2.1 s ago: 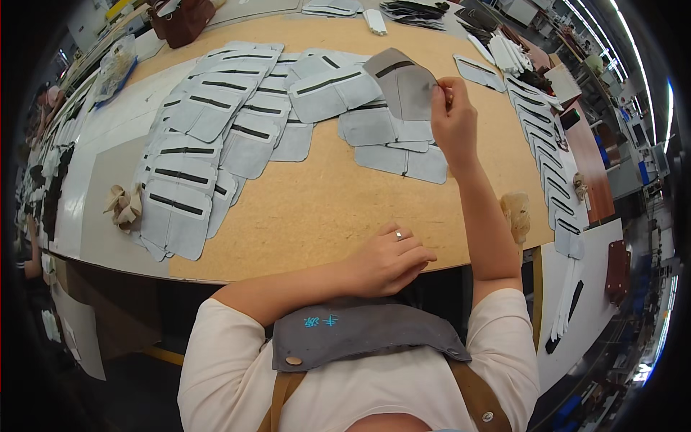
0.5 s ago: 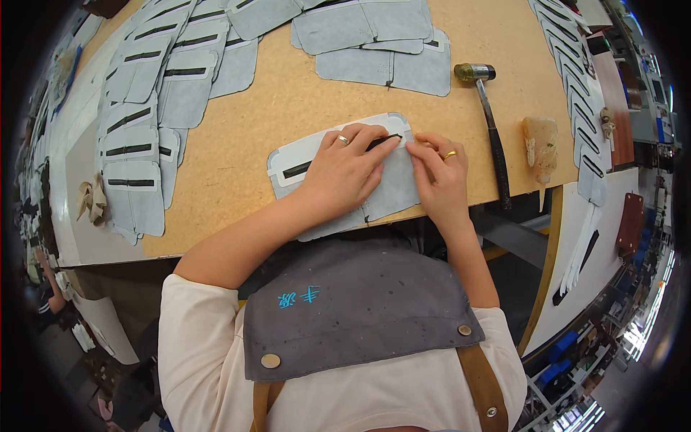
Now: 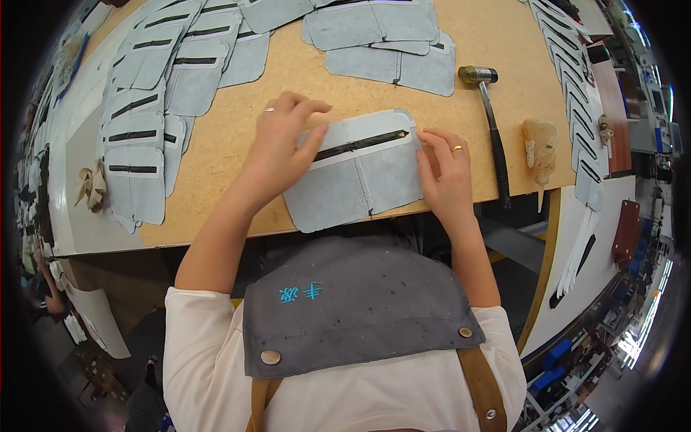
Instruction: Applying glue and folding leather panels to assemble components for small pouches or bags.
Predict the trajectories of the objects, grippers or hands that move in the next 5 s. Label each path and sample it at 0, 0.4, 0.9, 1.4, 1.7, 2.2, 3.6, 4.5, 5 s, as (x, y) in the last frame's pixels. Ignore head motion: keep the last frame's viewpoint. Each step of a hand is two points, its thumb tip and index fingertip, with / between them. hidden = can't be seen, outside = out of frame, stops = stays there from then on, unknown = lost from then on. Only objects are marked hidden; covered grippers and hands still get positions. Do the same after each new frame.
grey slotted leather panel: (354, 170) (356, 170) (354, 170) (354, 170) (353, 169) (353, 169) (335, 161) stops
left hand: (321, 133)/(328, 111) (292, 162)/(290, 141) (296, 148)/(294, 147) (293, 149)/(289, 146) (293, 148)/(287, 147) (294, 147)/(287, 147) (364, 146)/(366, 126) (337, 150)/(352, 136) (324, 156)/(332, 141)
right hand: (419, 155)/(416, 139) (328, 182)/(309, 165) (327, 182)/(308, 166) (328, 191)/(299, 169) (330, 189)/(298, 169) (333, 185)/(302, 168) (398, 140)/(392, 122) (383, 149)/(372, 128) (354, 154)/(348, 138)

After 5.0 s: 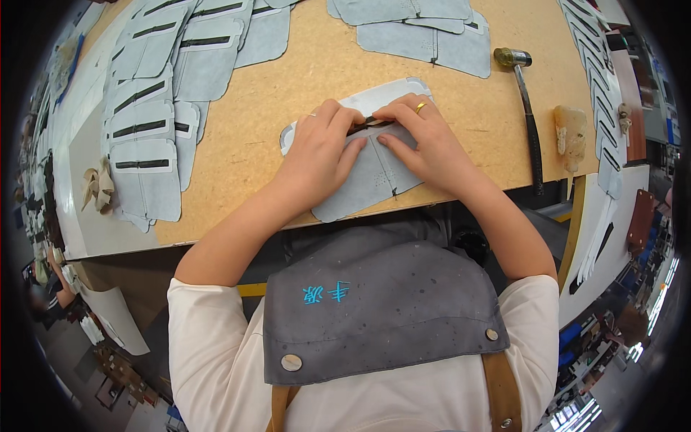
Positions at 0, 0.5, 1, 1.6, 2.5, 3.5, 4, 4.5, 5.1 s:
grey slotted leather panel: (365, 148) (362, 150) (366, 149) (369, 149) (372, 150) (374, 149) (383, 113) stops
black-handled mallet: (527, 108) (527, 108) (527, 108) (527, 108) (526, 99) (442, 118) (527, 127) stops
left hand: (355, 139)/(364, 123) (344, 147)/(358, 134) (347, 147)/(361, 134) (329, 155)/(338, 138) (312, 181)/(325, 165) (353, 110)/(347, 89) (401, 189)/(399, 184) (400, 151)/(419, 142) (378, 152)/(396, 143)
right hand: (388, 135)/(381, 119) (384, 140)/(375, 133) (397, 139)/(388, 125) (369, 147)/(357, 135) (521, 95)/(524, 80) (452, 139)/(443, 104) (468, 135)/(468, 121) (446, 152)/(443, 138) (429, 158)/(429, 135)

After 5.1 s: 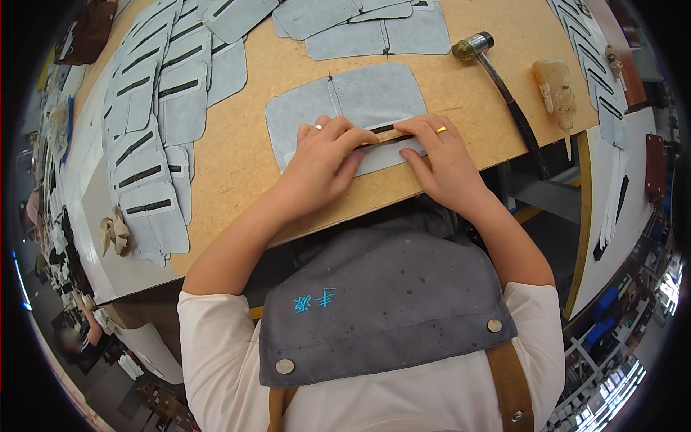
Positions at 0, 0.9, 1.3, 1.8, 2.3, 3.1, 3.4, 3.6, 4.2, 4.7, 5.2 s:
grey slotted leather panel: (348, 119) (356, 122) (356, 124) (355, 124) (368, 125) (370, 125) (366, 123) (371, 119) (352, 127) (332, 137) (342, 136)
black-handled mallet: (505, 94) (505, 94) (505, 94) (505, 94) (505, 94) (504, 89) (520, 89) (423, 174) (490, 77) (482, 65) (482, 65)
translucent glue bottle: (554, 93) (554, 93) (554, 93) (554, 93) (554, 93) (554, 93) (554, 93) (554, 93) (554, 93) (583, 89) (541, 141)
left hand: (356, 155)/(371, 142) (345, 162)/(358, 149) (342, 169)/(359, 155) (346, 164)/(363, 150) (350, 171)/(360, 155) (334, 194)/(339, 181) (361, 200)/(371, 178) (363, 195)/(371, 172) (337, 193)/(346, 173) (368, 171)/(368, 152) (386, 159)/(380, 155)
right hand: (407, 150)/(401, 127) (380, 158)/(372, 144) (383, 160)/(373, 152) (406, 159)/(395, 146) (382, 165)/(370, 149) (497, 97)/(500, 77) (517, 128)/(512, 89) (451, 187)/(432, 143) (513, 90)/(518, 55) (582, 108)/(565, 90) (552, 186)/(532, 103)

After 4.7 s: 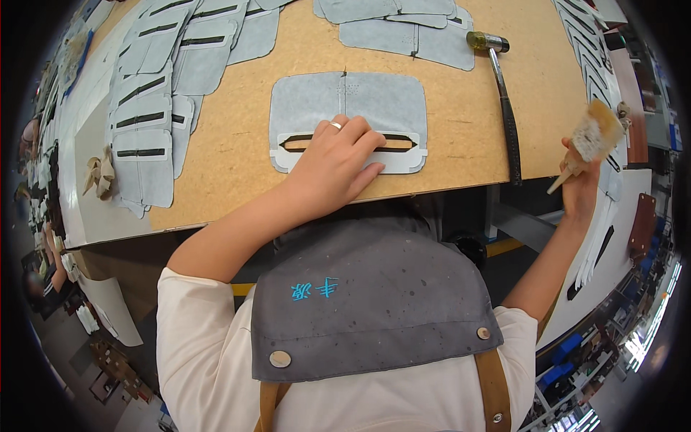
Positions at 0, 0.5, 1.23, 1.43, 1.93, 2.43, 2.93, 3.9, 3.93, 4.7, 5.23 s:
grey slotted leather panel: (348, 121) (357, 123) (357, 125) (357, 125) (357, 125) (357, 125) (357, 125) (330, 109) (332, 124) (346, 138) (346, 137)
translucent glue bottle: (592, 138) (544, 172) (522, 173) (521, 181) (514, 186) (533, 158) (520, 145) (556, 146) (553, 143) (505, 120) (502, 120)
left hand: (373, 163)/(378, 145) (393, 156)/(388, 151) (396, 154)/(393, 150) (397, 153)/(393, 149) unknown
right hand: (587, 155)/(573, 136) (547, 214)/(542, 138) (524, 192)/(530, 141) (513, 203)/(533, 147) (494, 211)/(528, 147) (538, 182)/(543, 129) (512, 166)/(532, 119) (580, 177)/(561, 129) (573, 170)/(553, 124) (495, 131)/(516, 107) (479, 136)/(513, 110)

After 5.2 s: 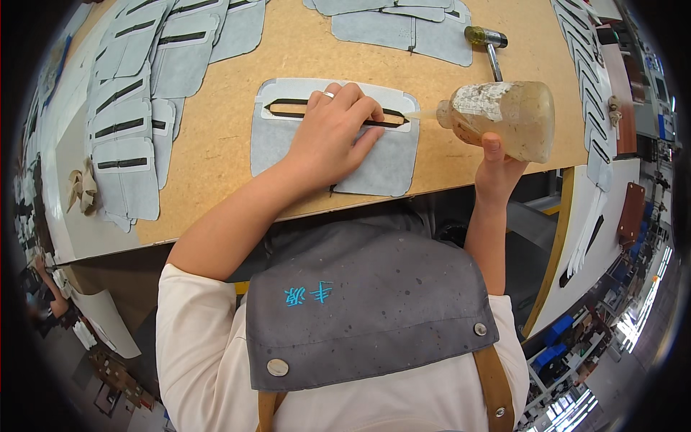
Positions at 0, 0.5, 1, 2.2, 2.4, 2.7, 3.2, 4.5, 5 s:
grey slotted leather panel: (336, 136) (335, 136) (337, 135) (335, 136) (333, 133) (335, 133) outside outside outside
translucent glue bottle: (501, 119) (532, 133) (496, 153) (603, 199) (637, 198) (555, 128) hidden hidden hidden
left hand: (375, 132)/(374, 120) (374, 132)/(373, 121) (374, 131)/(372, 121) (376, 131)/(374, 126) (377, 131)/(377, 127) (374, 127)/(371, 124) (397, 76)/(399, 46) (381, 103)/(387, 87) (384, 104)/(389, 88)
right hand: (476, 134)/(508, 105) (559, 151)/(525, 113) (475, 173)/(511, 140) (597, 236)/(613, 178) (650, 231)/(638, 179) (545, 135)/(567, 123) (521, 3)/outside outside outside

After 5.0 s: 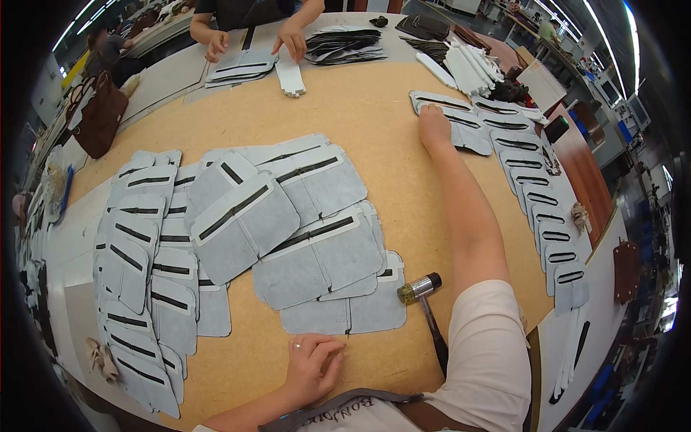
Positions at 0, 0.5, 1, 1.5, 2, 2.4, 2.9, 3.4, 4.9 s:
grey slotted leather panel: (318, 253) (318, 253) (318, 253) (329, 239) (358, 345) (360, 323) (258, 345) (254, 350) (254, 350)
grey slotted leather panel: (354, 287) (354, 287) (354, 287) (366, 276) (375, 425) (371, 387) (339, 397) (348, 387) (353, 386)
grey slotted leather panel: hidden hidden hidden hidden (313, 279) (288, 281) (281, 327) (277, 368) (277, 368)
left hand: (339, 357)/(341, 346) (343, 355)/(345, 345) (347, 341)/(351, 334) (357, 339)/(360, 333) (366, 339)/(336, 305) (286, 325)/(276, 302) (212, 339)/(207, 324) (376, 391)/(382, 377) (293, 385)/(290, 365)
right hand: (423, 117)/(425, 115) (423, 135)/(429, 134) (374, 186)/(382, 176) (387, 176)/(395, 172) (444, 263)/(449, 255) (469, 332)/(476, 325) (407, 356)/(408, 353) (395, 364)/(395, 348) (325, 410)/(310, 405)

